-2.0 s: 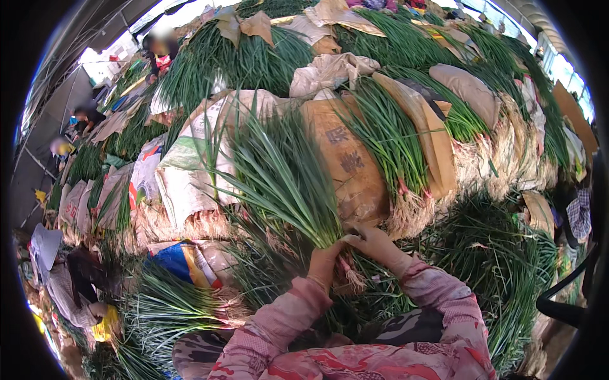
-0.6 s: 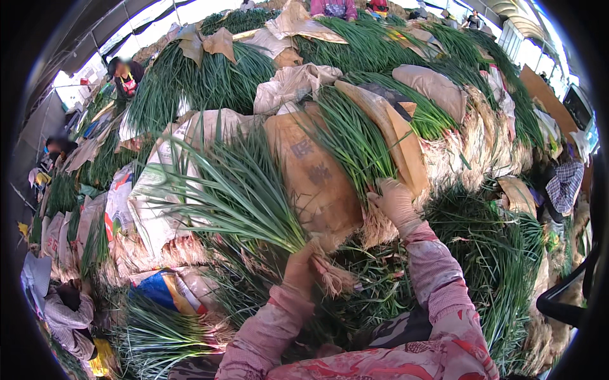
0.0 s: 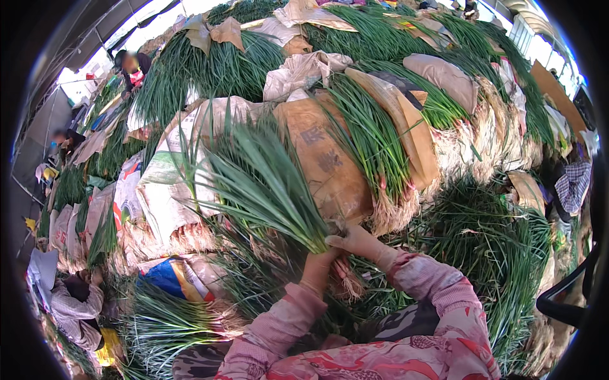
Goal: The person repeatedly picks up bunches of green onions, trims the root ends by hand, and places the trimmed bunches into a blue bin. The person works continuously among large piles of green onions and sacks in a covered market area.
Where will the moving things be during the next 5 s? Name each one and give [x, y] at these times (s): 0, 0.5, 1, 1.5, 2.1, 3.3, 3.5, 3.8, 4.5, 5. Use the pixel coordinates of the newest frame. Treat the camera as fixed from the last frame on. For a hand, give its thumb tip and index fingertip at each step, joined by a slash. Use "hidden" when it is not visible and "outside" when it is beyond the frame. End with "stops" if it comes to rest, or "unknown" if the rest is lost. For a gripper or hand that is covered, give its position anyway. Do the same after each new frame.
bunch of trimmed green onions: [284, 209] [290, 201] [303, 203] [280, 194] [288, 204] [294, 202] [272, 202] [271, 207] [280, 206] [289, 211]
left hand: [336, 242]/[343, 254] [341, 248]/[341, 254] [342, 259]/[343, 256] [326, 234]/[332, 247] [336, 244]/[344, 245] [329, 251]/[335, 249] [323, 248]/[328, 240] [313, 247]/[323, 242] [330, 246]/[335, 240] [332, 249]/[342, 258]
right hand: [330, 239]/[328, 227] [368, 197]/[364, 194] [343, 249]/[341, 244] [379, 182]/[386, 177] [340, 241]/[339, 236] [364, 227]/[363, 218] [393, 214]/[398, 205] [417, 189]/[420, 186] [365, 229]/[363, 224] [336, 235]/[337, 239]

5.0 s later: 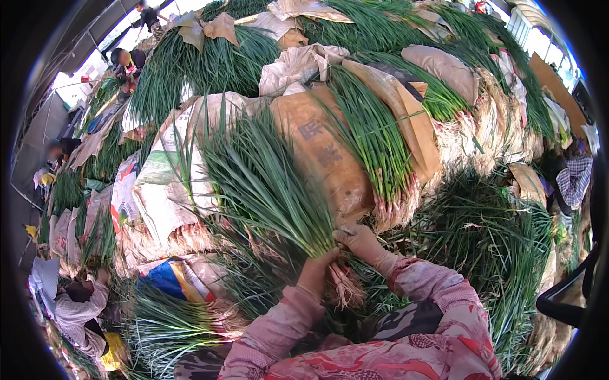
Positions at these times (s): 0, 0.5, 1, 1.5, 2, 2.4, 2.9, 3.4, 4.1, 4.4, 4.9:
bunch of trimmed green onions: [287, 209] [280, 215] [296, 216] [288, 198] [321, 165] [290, 161] [239, 205] [261, 202] [302, 198] [296, 205] [279, 215]
loose bundle of untrimmed green onions: [379, 144] [379, 144] [379, 144] [379, 144] [367, 139] [373, 114] [360, 127] stops
left hand: [333, 247]/[343, 255] [333, 253]/[336, 255] [340, 255]/[344, 257] [338, 231]/[346, 228] [355, 199]/[357, 197] [329, 188]/[333, 193] [302, 233]/[305, 221] [308, 234]/[317, 226] [342, 247]/[345, 253] [340, 247]/[346, 254] [308, 258]/[318, 251]
right hand: [336, 232]/[337, 237] [335, 234]/[337, 231] [353, 225]/[350, 229] [402, 174]/[415, 163] [367, 190]/[370, 179] [411, 145]/[422, 127] [356, 185]/[360, 180] [361, 184]/[366, 181] [335, 221]/[336, 217] [352, 214]/[346, 208] [338, 259]/[340, 257]

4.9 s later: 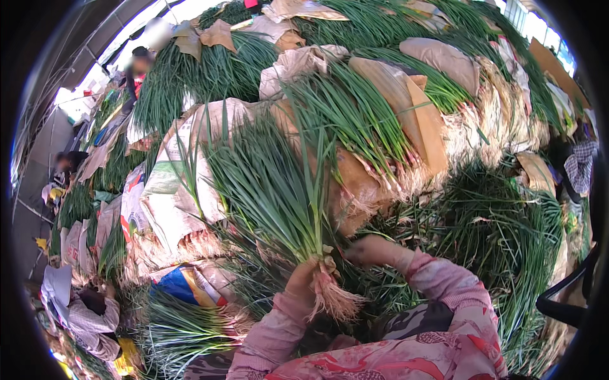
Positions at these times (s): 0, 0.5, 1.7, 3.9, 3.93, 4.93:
bunch of trimmed green onions: [287, 217] [298, 217] [230, 214] [291, 211] [293, 211] [268, 204]
left hand: [317, 259]/[328, 252] [329, 259]/[339, 267] [271, 237]/[284, 231] [338, 257]/[342, 265] [337, 255]/[344, 264] [317, 236]/[326, 230]
right hand: [349, 259]/[351, 256] [335, 230]/[335, 231] [362, 307]/[355, 301] [330, 239]/[338, 236] [330, 236]/[338, 235] [381, 168]/[388, 164]

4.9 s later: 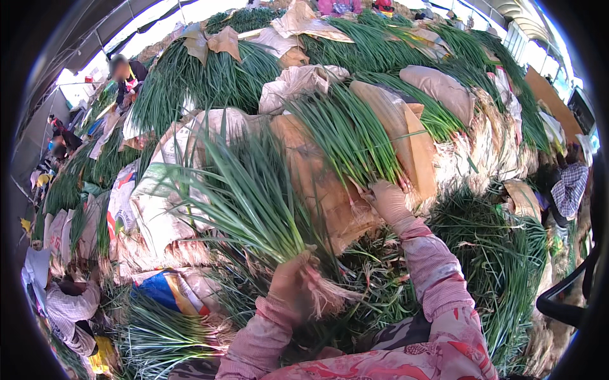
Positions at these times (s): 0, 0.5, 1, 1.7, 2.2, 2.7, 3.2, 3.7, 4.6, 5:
bunch of trimmed green onions: [257, 220] [231, 219] [246, 229] [263, 238] [268, 236] [202, 232] [160, 244] [152, 255] [125, 269] [128, 271]
handful of thin green onions: [255, 161] [255, 161] [255, 161] [255, 161] [255, 161] [255, 161] [255, 161] [255, 161] [255, 161] [237, 185]
left hand: [304, 254]/[312, 249] [279, 256]/[285, 248] [295, 261]/[303, 255] [306, 274]/[319, 278] [307, 273]/[318, 279] [232, 256]/[245, 245] [190, 267]/[207, 260] [173, 272]/[191, 280] [148, 274]/[156, 264] [149, 273]/[159, 271]
right hand: [367, 192]/[374, 188] [345, 199]/[353, 197] [338, 232]/[335, 237] [315, 252]/[313, 250] [317, 249]/[316, 256] [339, 212]/[343, 211] [326, 227]/[331, 223] [339, 339]/[325, 339] [276, 271]/[279, 269] [270, 211]/[243, 199]

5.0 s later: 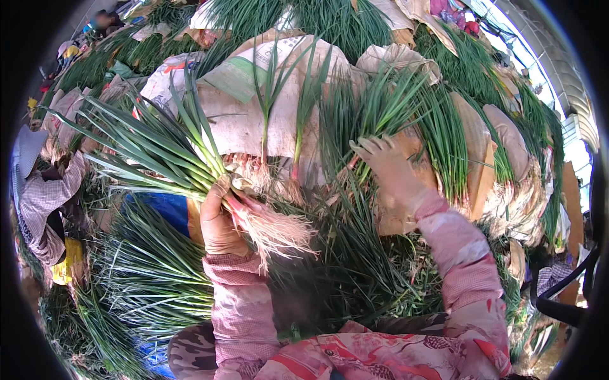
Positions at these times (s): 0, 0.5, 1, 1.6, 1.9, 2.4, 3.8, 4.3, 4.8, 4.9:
bunch of trimmed green onions: [186, 166] [180, 188] [176, 188] [311, 141] [348, 117] [313, 86] [373, 165] [367, 169] [365, 168] [361, 150]
left hand: [221, 179]/[236, 182] [214, 197]/[234, 205] [227, 208]/[244, 209] [336, 190]/[334, 192] [371, 153]/[372, 156] [327, 115]/[325, 128] [382, 213]/[383, 221] [371, 220]/[370, 227] [372, 212]/[374, 212] [372, 201]/[375, 199]
right hand: [376, 168]/[359, 143] [365, 282]/[381, 260] [359, 235]/[372, 211] [349, 203]/[353, 195] [372, 156]/[370, 151] [363, 237]/[377, 220] [375, 236]/[375, 232] [366, 239]/[359, 235] [417, 202]/[408, 200] [434, 212]/[426, 217]

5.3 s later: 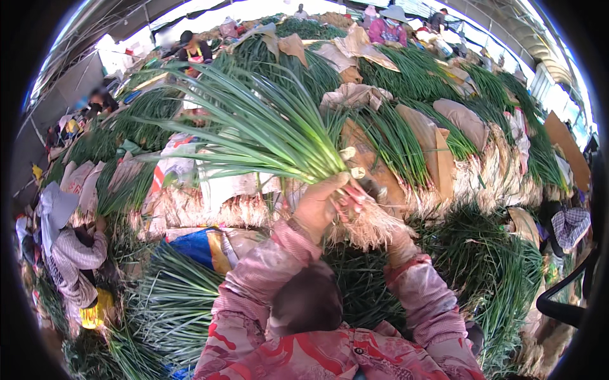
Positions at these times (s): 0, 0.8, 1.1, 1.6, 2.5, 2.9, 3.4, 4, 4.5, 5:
bunch of trimmed green onions: [290, 147] [245, 158] [258, 157] [276, 165] [152, 246] [200, 302] [204, 309] [193, 315] stops
left hand: [340, 173]/[351, 163] [344, 160]/[353, 161] [356, 157]/[367, 163] [345, 158]/[364, 164] [222, 245]/[229, 239] [241, 296]/[243, 293] [230, 302]/[245, 301] [226, 317]/[230, 325] [189, 293]/[196, 289] [172, 281]/[172, 284]
right hand: [373, 194]/[357, 184] [380, 196]/[379, 196] [381, 230]/[388, 222] [405, 238]/[413, 237] [403, 277]/[402, 271] [397, 289]/[395, 285] [398, 293]/[396, 288] [371, 318]/[368, 313] [369, 309]/[369, 304] [364, 304]/[363, 300]

